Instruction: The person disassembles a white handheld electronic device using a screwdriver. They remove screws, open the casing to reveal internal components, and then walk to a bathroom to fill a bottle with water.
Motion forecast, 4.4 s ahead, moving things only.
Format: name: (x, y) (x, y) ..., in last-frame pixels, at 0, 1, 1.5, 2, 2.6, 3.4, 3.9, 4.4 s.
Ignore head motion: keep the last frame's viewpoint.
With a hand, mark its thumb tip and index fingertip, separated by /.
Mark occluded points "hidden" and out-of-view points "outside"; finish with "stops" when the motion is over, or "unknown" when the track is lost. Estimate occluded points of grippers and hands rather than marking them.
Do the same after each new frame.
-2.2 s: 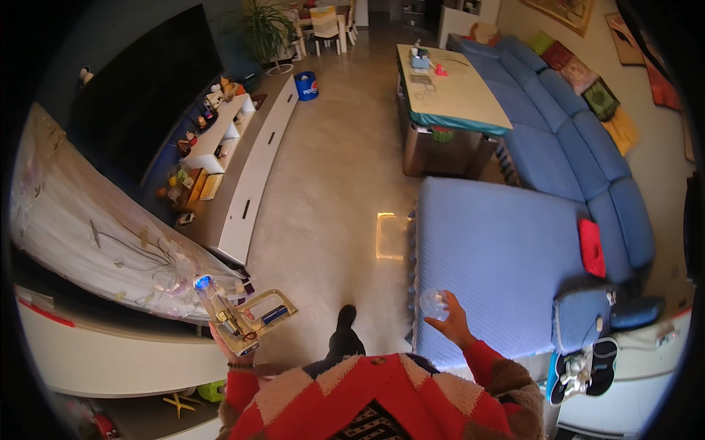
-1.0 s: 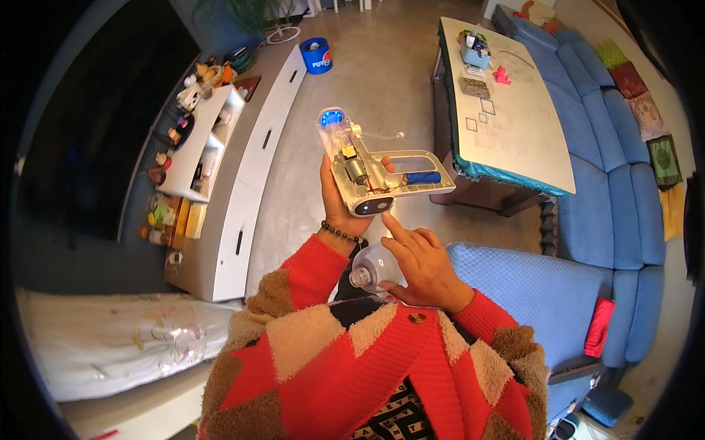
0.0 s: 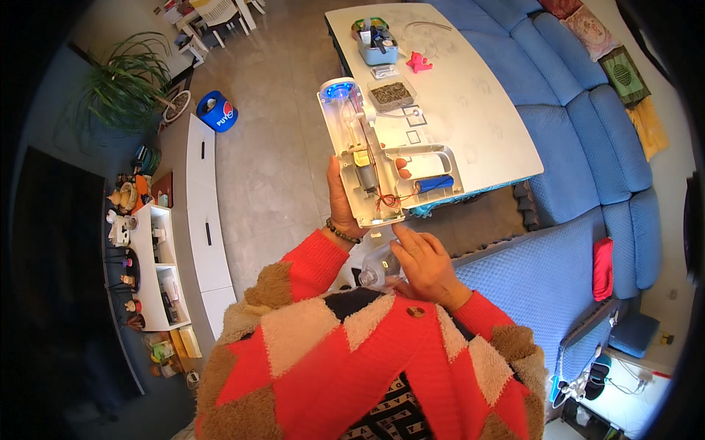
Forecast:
opened white handheld spray device: (372, 163) (423, 136) (415, 168) (413, 170) (415, 161) (415, 161) hidden hidden
clear plastic bottle: (381, 267) (446, 218) (453, 250) (458, 249) (423, 208) (244, 125) (254, 46) (225, 24)
left hand: (325, 153)/(383, 140) (395, 123)/(429, 127) (397, 161)/(413, 164) (392, 162)/(403, 165) (388, 197)/(388, 181) (233, 121)/(247, 110) (213, 193)/(212, 206) (218, 161)/(220, 171)
right hand: (393, 278)/(394, 243) (444, 232)/(459, 200) (448, 268)/(464, 237) (453, 267)/(468, 237) (413, 224)/(425, 197) (253, 139)/(256, 131) (252, 51)/(257, 49) (228, 21)/(228, 28)

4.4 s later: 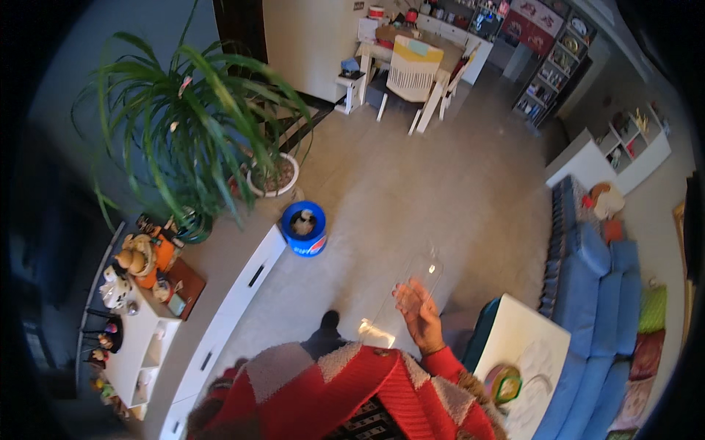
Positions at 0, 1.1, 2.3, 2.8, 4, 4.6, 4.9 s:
clear plastic bottle: (416, 283) (396, 107) (299, 54) (287, 44) (245, 34) (249, 16) (253, 14)
left hand: (261, 350)/(257, 352) (309, 240)/(307, 248) (274, 150)/(274, 157) (239, 102)/(238, 107) (207, 78)/(205, 80) (212, 64)/(210, 67) (228, 34)/(228, 35)
right hand: (423, 307)/(411, 282) (398, 116)/(394, 106) (300, 57)/(297, 55) (285, 47)/(287, 44) (242, 36)/(246, 33) (244, 19)/(251, 16) (249, 16)/(255, 13)

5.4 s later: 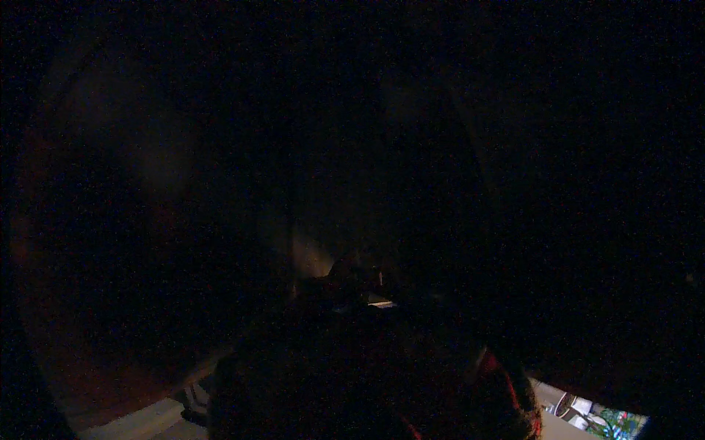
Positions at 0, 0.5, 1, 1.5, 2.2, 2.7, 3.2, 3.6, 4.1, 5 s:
clear plastic bottle: hidden hidden hidden hidden (432, 260) (463, 244) (469, 246) (470, 247) (471, 247) hidden
left hand: (373, 278)/(365, 243) (371, 326)/(371, 293) (369, 356)/(381, 328) (373, 343)/(387, 319) (418, 275)/(435, 250) (455, 260)/(466, 235) (460, 260)/(472, 234) stops
right hand: (376, 282)/(379, 257) (444, 321)/(460, 302) (464, 393)/(483, 386) (497, 404)/(512, 401) (474, 361)/(473, 361) (514, 291)/(508, 300) (513, 294)/(506, 299) (515, 294)/(506, 301) stops

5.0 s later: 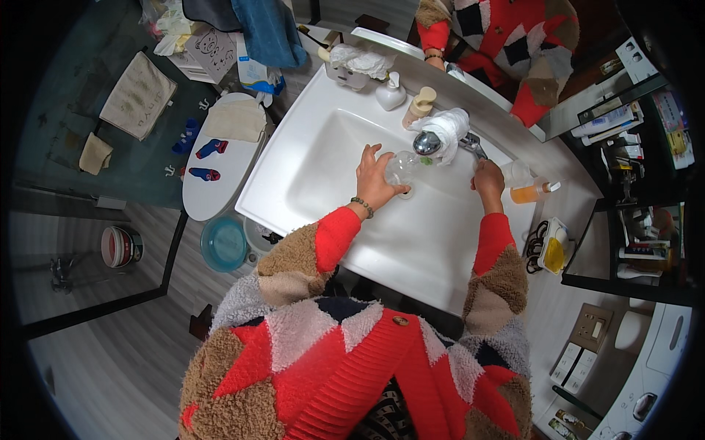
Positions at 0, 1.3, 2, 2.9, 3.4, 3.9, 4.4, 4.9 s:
clear plastic bottle: hidden (401, 165) (355, 175) (335, 174) (307, 164) (333, 162) (335, 194) (307, 199)
small white cloth: (447, 130) (447, 130) (455, 114) (455, 128) (453, 129) (386, 150) (334, 153) (373, 153)
chrome swivel faucet: (428, 142) (428, 142) (430, 140) (455, 148) stops
right hand: (481, 157)/(478, 172) (473, 163)/(478, 166) (417, 144)/(424, 135) (485, 165)/(488, 161) (467, 129)/(472, 144) (407, 162)/(419, 160) (348, 161)/(346, 151) (382, 162)/(376, 145)

